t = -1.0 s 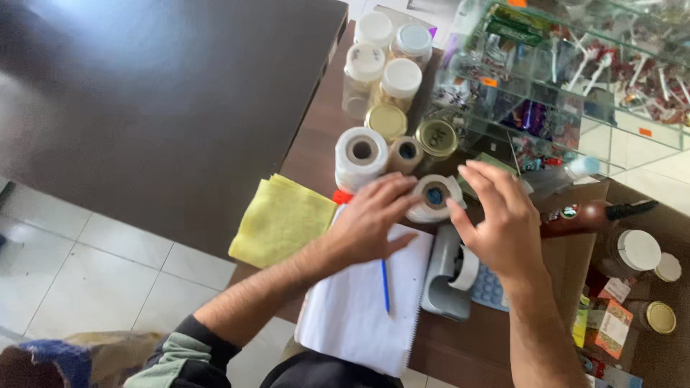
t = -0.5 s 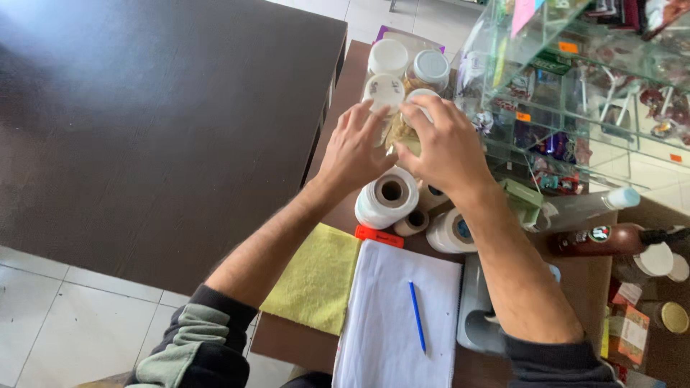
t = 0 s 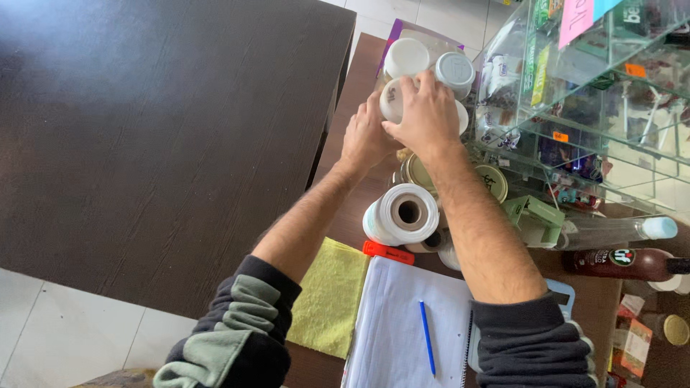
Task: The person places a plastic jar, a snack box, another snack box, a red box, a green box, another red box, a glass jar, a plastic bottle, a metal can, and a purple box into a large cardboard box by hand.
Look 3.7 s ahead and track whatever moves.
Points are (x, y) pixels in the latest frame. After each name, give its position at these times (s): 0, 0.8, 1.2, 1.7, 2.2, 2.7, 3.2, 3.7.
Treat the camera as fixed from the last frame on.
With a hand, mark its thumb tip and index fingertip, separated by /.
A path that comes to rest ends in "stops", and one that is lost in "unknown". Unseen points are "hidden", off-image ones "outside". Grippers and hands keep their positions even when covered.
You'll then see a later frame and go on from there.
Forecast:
clear plastic jar with white lid marked "Sal": (396, 106) (435, 164) outside outside outside outside outside outside
left hand: (408, 139)/(382, 93) (428, 173)/(410, 119) (668, 362)/outside outside outside outside outside outside
right hand: (383, 126)/(400, 84) (401, 194)/(469, 116) (635, 370)/outside outside outside outside outside outside

